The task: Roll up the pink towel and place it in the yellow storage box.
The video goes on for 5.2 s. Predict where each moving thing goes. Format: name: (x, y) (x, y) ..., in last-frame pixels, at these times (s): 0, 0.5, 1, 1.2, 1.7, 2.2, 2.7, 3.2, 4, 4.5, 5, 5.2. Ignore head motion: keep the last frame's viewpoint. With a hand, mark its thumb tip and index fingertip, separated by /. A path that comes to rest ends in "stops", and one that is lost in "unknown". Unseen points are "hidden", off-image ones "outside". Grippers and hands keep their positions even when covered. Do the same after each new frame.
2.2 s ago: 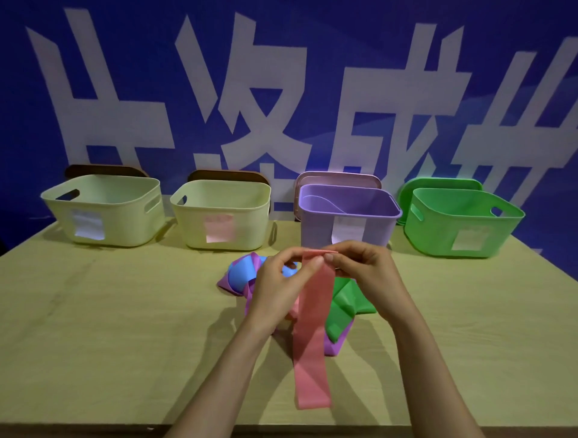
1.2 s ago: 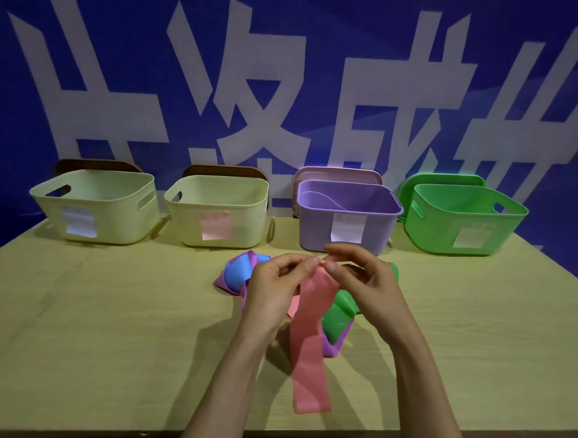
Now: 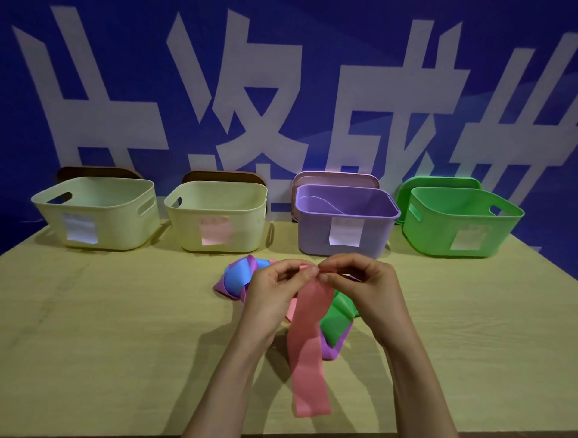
pink towel band: (306, 338) (307, 338) (309, 339) (309, 339) (309, 339) (311, 338) (310, 337) (313, 335) (310, 349) (317, 332) (319, 336) (317, 328)
left hand: (314, 269)/(317, 265) (317, 273)/(317, 263) (318, 278)/(319, 269) (313, 271)/(313, 267) (314, 271)/(312, 263) (313, 278)/(318, 270) (310, 269)/(314, 265) (315, 275)/(312, 263) (316, 288)/(319, 279) (320, 294)/(322, 285) (330, 297)/(328, 285) (322, 288)/(321, 280)
right hand: (320, 281)/(321, 267) (324, 269)/(321, 267) (322, 281)/(322, 269) (318, 280)/(320, 260) (321, 270)/(316, 270) (324, 279)/(322, 265) (320, 272)/(317, 260) (321, 269)/(318, 266) (324, 282)/(318, 282) (328, 279)/(324, 277) (327, 299)/(329, 284) (328, 293)/(327, 266)

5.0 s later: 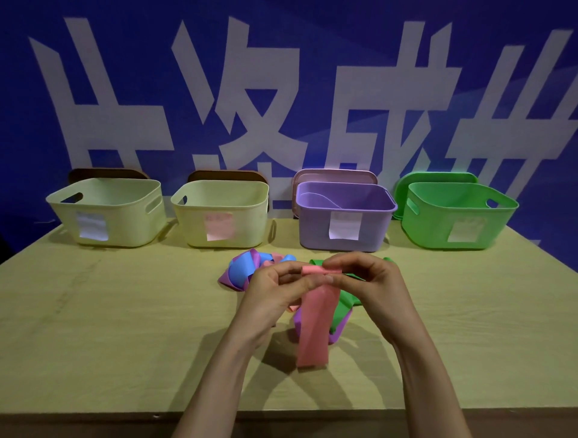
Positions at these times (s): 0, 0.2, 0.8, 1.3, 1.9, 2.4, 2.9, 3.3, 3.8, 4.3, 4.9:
pink towel band: (316, 315) (315, 308) (317, 301) (315, 307) (312, 297) (311, 300) (315, 305) (315, 304) (314, 303) (315, 299) (319, 294)
left hand: (326, 278)/(324, 270) (319, 271)/(318, 265) (320, 284)/(316, 269) (318, 278)/(319, 270) (321, 274)/(315, 264) (315, 283)/(315, 272) (316, 270)/(320, 268) (314, 273)/(318, 264) (314, 282)/(318, 270) (315, 271)/(326, 267) (318, 282)/(318, 259)
right hand: (324, 282)/(325, 267) (324, 275)/(324, 252) (326, 265)/(321, 264) (322, 285)/(324, 270) (322, 265)/(314, 268) (316, 264)/(312, 262) (318, 284)/(318, 265) (320, 271)/(317, 268) (322, 275)/(322, 261) (320, 280)/(321, 259) (324, 265)/(321, 265)

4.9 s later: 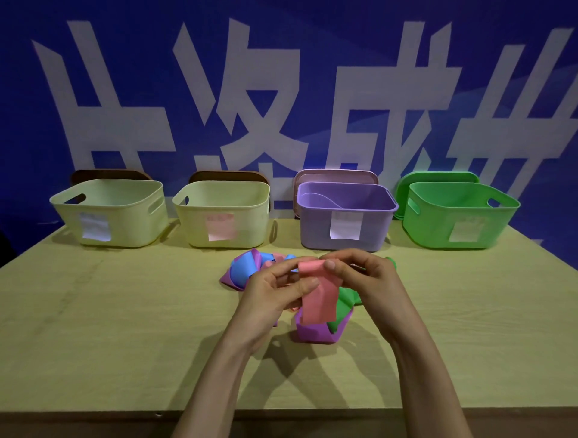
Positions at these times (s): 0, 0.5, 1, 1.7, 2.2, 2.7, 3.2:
pink towel band: (320, 293) (317, 291) (310, 289) (319, 281) (315, 286) (313, 282) (309, 274)
left hand: (318, 282)/(319, 259) (315, 282)/(317, 265) (309, 271)/(312, 262) (311, 279)/(314, 267) (310, 277)/(315, 272) (309, 275)/(312, 267) (305, 275)/(305, 265)
right hand: (324, 264)/(321, 264) (321, 281)/(322, 262) (317, 269)/(313, 271) (326, 275)/(324, 259) (324, 266)/(316, 265) (314, 273)/(310, 272) (313, 280)/(317, 254)

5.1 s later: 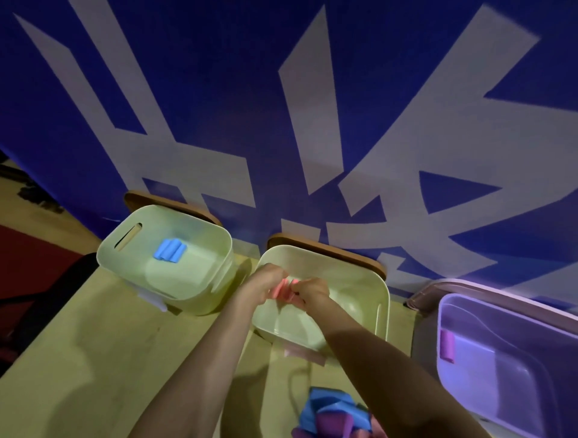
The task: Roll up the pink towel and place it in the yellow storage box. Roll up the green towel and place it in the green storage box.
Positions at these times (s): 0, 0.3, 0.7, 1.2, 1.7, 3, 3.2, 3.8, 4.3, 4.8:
left hand: (283, 273)/(288, 278) (284, 273)/(290, 280) (287, 273)/(293, 278) (351, 279)/(353, 271) outside outside outside outside outside outside
right hand: (288, 287)/(289, 289) (290, 284)/(291, 287) (293, 287)/(291, 289) (392, 282)/(385, 274) outside outside outside outside outside outside

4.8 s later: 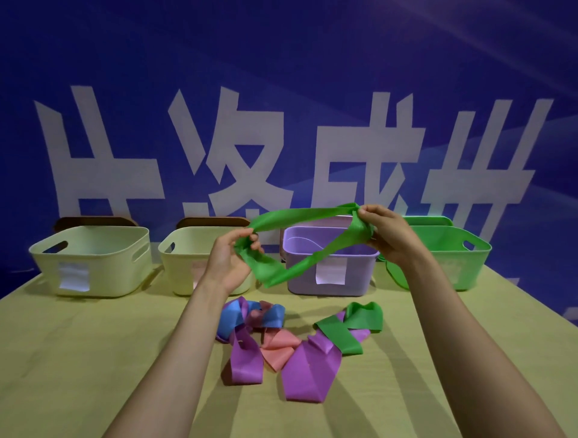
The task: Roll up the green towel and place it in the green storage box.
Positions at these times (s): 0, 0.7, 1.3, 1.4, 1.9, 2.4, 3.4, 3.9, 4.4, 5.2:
green towel band: (303, 242) (313, 241) (313, 250) (314, 249) (306, 250) (314, 255) (304, 285) (305, 287) (312, 267) (315, 288)
left hand: (254, 233)/(255, 229) (269, 248)/(265, 230) (274, 252)/(273, 247) (268, 252)/(273, 239) (235, 260)/(232, 252) (256, 257)/(265, 238) (267, 253)/(268, 240) (288, 221)/(287, 215) (304, 204)/(308, 202) (308, 208)/(306, 204)
right hand: (357, 213)/(356, 212) (355, 220)/(348, 197) (359, 227)/(351, 214) (359, 227)/(351, 213) (376, 231)/(369, 216) (385, 243)/(381, 236) (333, 273)/(328, 262) (309, 240)/(307, 231) (312, 217)/(308, 205) (311, 197)/(303, 194)

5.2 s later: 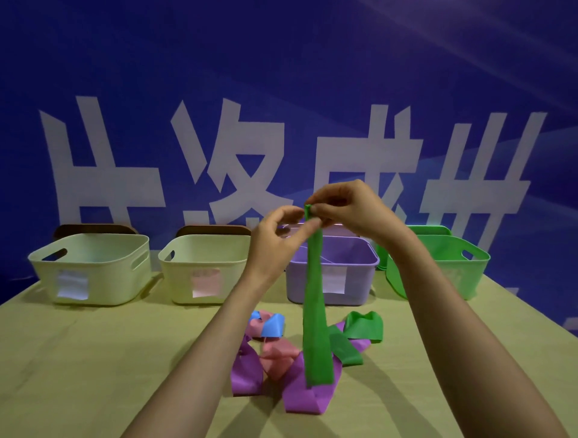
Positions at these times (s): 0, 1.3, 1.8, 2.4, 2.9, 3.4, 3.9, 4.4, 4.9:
green towel band: (315, 298) (303, 281) (305, 276) (307, 396) (311, 396) (310, 367) (298, 411) stops
left hand: (309, 218)/(306, 214) (311, 293)/(318, 293) (312, 285)/(309, 274) (312, 379)/(310, 370) (319, 396)/(323, 382) (322, 393)/(325, 378) (308, 393)/(303, 385) (290, 325)/(291, 316) (298, 316)/(301, 317)
right hand: (312, 207)/(304, 204) (314, 220)/(312, 218) (314, 220)/(310, 217) (308, 308)/(302, 303) (311, 301)/(304, 295) (308, 275)/(301, 268) (299, 311)/(293, 307) (297, 326)/(298, 319) (309, 323)/(304, 318)

